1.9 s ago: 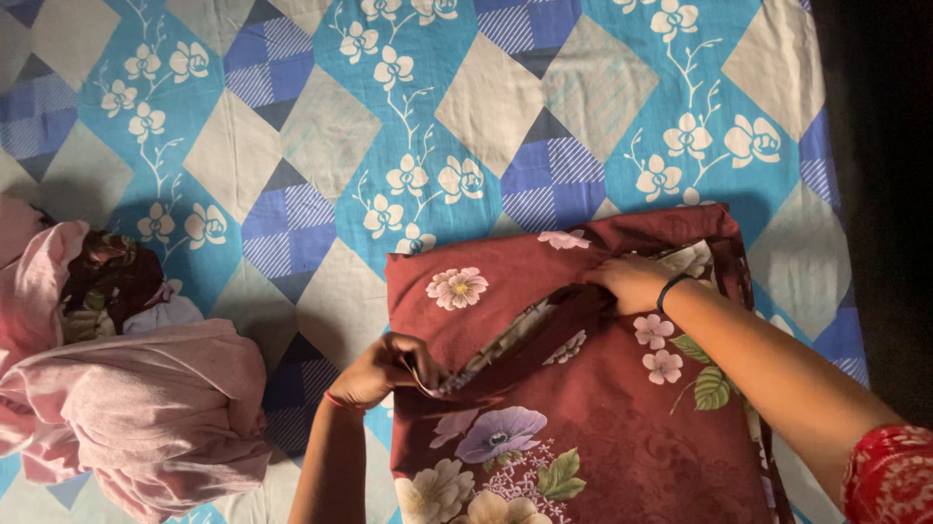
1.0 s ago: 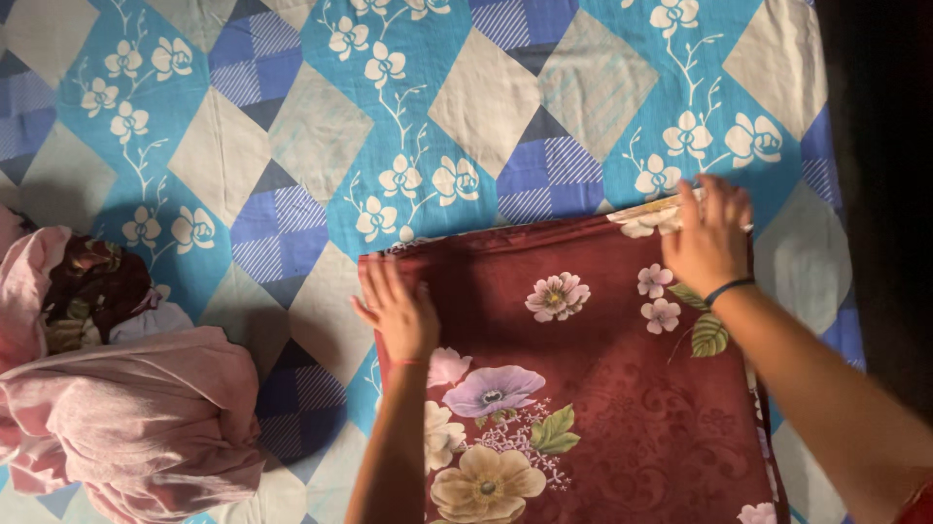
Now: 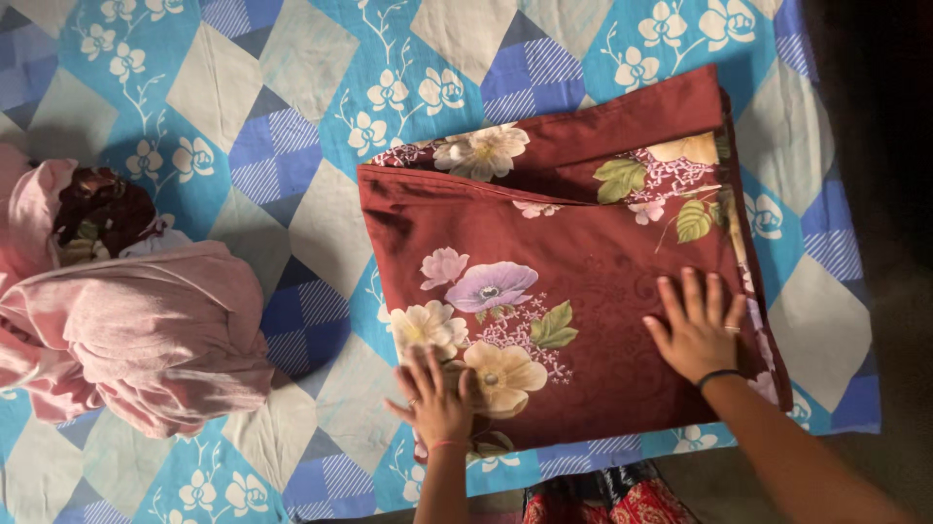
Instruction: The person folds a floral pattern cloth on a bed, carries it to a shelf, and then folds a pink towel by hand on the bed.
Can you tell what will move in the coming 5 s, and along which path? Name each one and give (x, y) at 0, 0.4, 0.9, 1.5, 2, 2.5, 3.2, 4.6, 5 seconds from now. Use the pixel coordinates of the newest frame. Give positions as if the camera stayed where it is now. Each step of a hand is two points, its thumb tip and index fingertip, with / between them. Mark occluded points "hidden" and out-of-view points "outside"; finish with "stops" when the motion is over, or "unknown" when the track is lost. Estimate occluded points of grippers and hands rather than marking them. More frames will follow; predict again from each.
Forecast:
maroon floral cloth: (566, 284) (564, 287) (571, 348) (570, 333) (574, 327) (562, 267) stops
left hand: (465, 372)/(427, 348) (443, 412)/(431, 409) (423, 495)/(414, 487) (465, 275)/(456, 242) (431, 261)/(414, 213) (384, 194)/(365, 180) (424, 346)/(429, 334) (494, 273)/(456, 249) (427, 271)/(386, 255)
right hand: (648, 320)/(664, 280) (727, 356)/(746, 363) (756, 429)/(778, 429) (631, 247)/(623, 215) (668, 216)/(673, 192) (689, 118)/(686, 98) (723, 304)/(699, 278) (598, 241)/(621, 199) (619, 215)/(652, 174)

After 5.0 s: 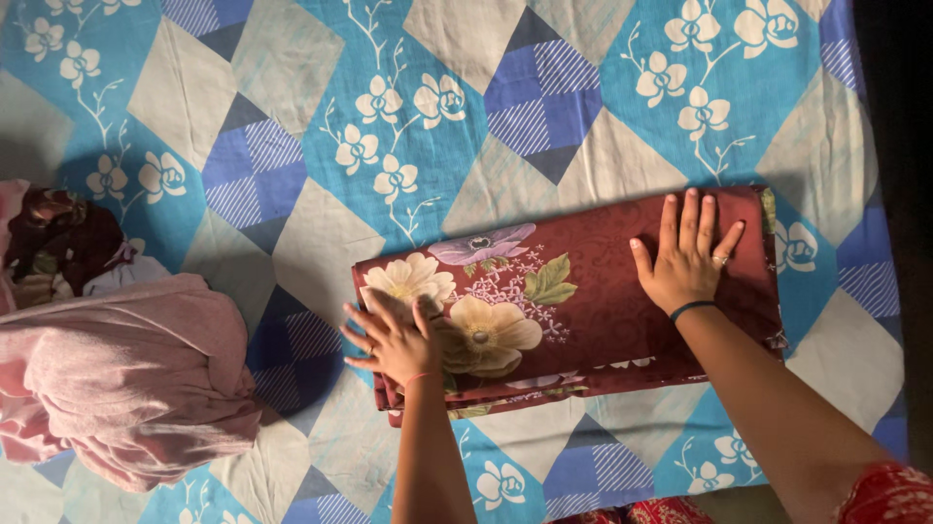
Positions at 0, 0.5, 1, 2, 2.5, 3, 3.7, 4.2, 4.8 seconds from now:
maroon floral cloth: (571, 303) (576, 300) (580, 310) (679, 296) (666, 301) (620, 346) outside outside outside
left hand: (424, 301)/(378, 285) (411, 353)/(403, 353) (435, 394)/(409, 344) (611, 295)/(590, 252) (592, 315)/(548, 302) (515, 397)/(566, 356) outside outside unknown
right hand: (635, 241)/(673, 196) (538, 322)/(549, 273) (569, 385)/(572, 338) (759, 310)/(753, 293) (748, 286)/(736, 272) (682, 390)/(674, 357) outside outside outside

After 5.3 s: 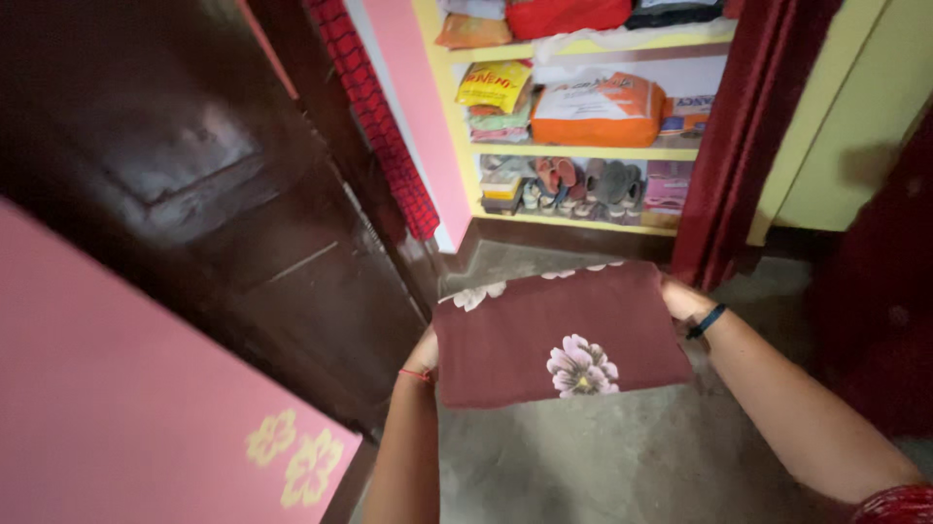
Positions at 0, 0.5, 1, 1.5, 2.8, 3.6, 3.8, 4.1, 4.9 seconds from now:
maroon floral cloth: (558, 335) (567, 218) (564, 20) outside outside outside outside outside outside
left hand: (463, 313)/(476, 309) (507, 227)/(515, 228) (537, 67)/(520, 66) outside outside outside outside outside outside
right hand: (642, 267)/(622, 261) (644, 165)/(615, 178) (594, 17)/(586, 9) outside outside outside outside outside outside

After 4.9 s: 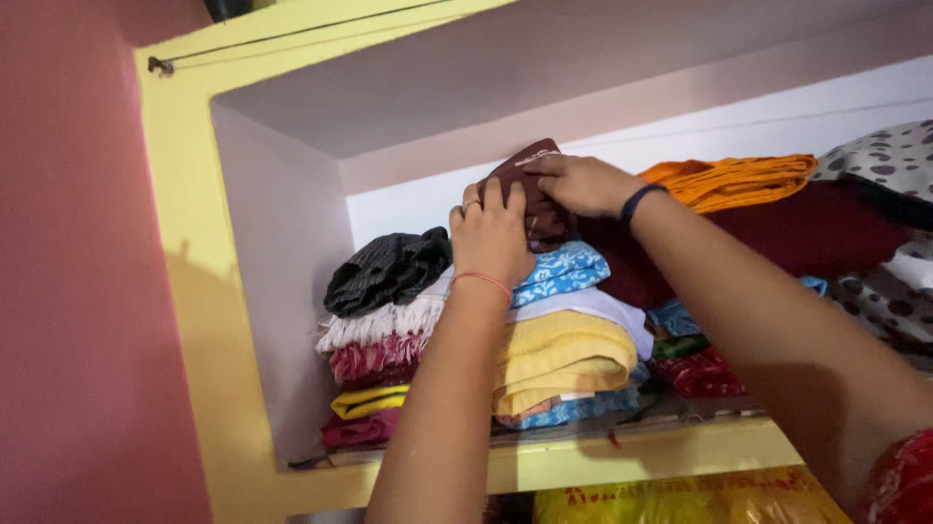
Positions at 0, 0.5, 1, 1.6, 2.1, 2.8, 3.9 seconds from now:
left hand: (521, 243)/(513, 182) (545, 276)/(523, 219) (583, 321)/(553, 276) outside unknown
right hand: (543, 182)/(529, 167) (554, 212)/(558, 165) (583, 292)/(584, 236) outside unknown

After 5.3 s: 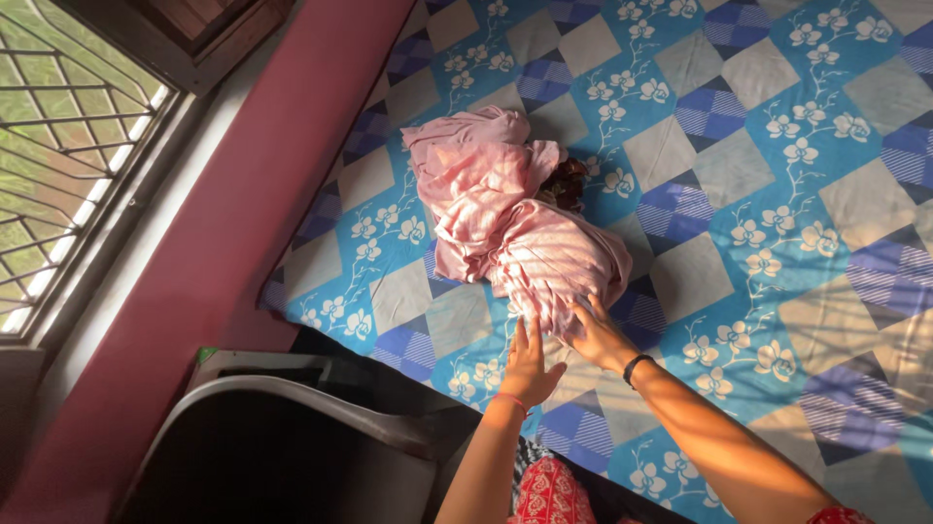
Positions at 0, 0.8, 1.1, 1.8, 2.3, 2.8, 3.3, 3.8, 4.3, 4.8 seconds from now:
pink towel: (561, 265) (553, 305) (536, 321) (589, 309) (685, 326) (677, 375) (662, 400) (665, 432) (686, 432) (715, 420)
left hand: (565, 367)/(532, 312) (526, 256)/(487, 252) (502, 316)/(500, 307) (635, 335)/(643, 336) (673, 380)/(646, 332) (680, 433)/(688, 421) (611, 490)/(622, 499) (606, 436)/(602, 432) (649, 496)/(637, 453) outside/(756, 523)
right hand: (567, 336)/(575, 302) (556, 317)/(553, 309) (548, 316)/(563, 295) (666, 285)/(661, 267) (782, 364)/(774, 349) (812, 409)/(818, 383) outside/(643, 502) outside outside outside/(804, 507)

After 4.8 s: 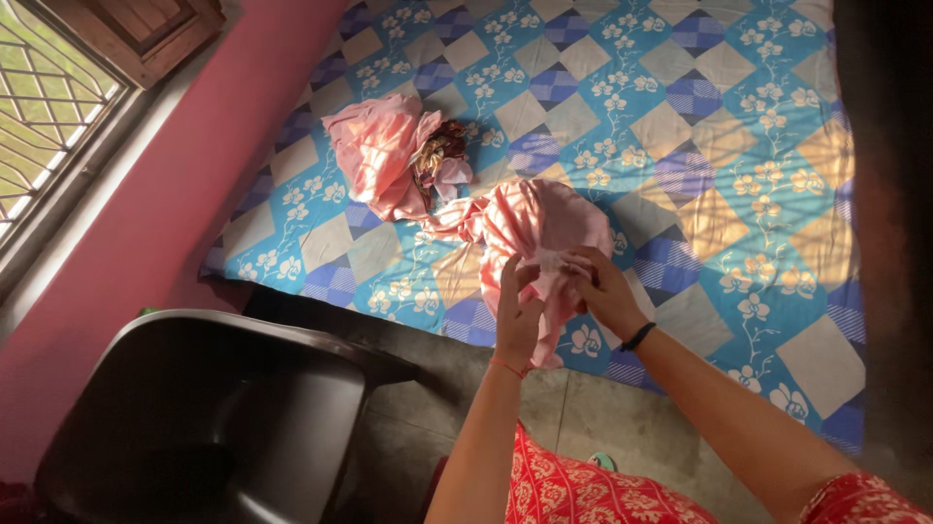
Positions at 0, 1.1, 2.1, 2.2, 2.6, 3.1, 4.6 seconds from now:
pink towel: (536, 247) (571, 256) (517, 260) (515, 262) (507, 257) (497, 259) (510, 252)
left hand: (547, 303)/(528, 257) (518, 252)/(508, 241) (404, 230)/(410, 230) (404, 232)/(411, 234) (413, 229)/(421, 242) (401, 234)/(410, 243) (498, 241)/(500, 240)
right hand: (575, 282)/(569, 257) (744, 215)/(736, 213) (675, 221)/(663, 209) (678, 220)/(663, 215) (662, 201)/(660, 211) (649, 198)/(648, 193) (615, 238)/(618, 229)

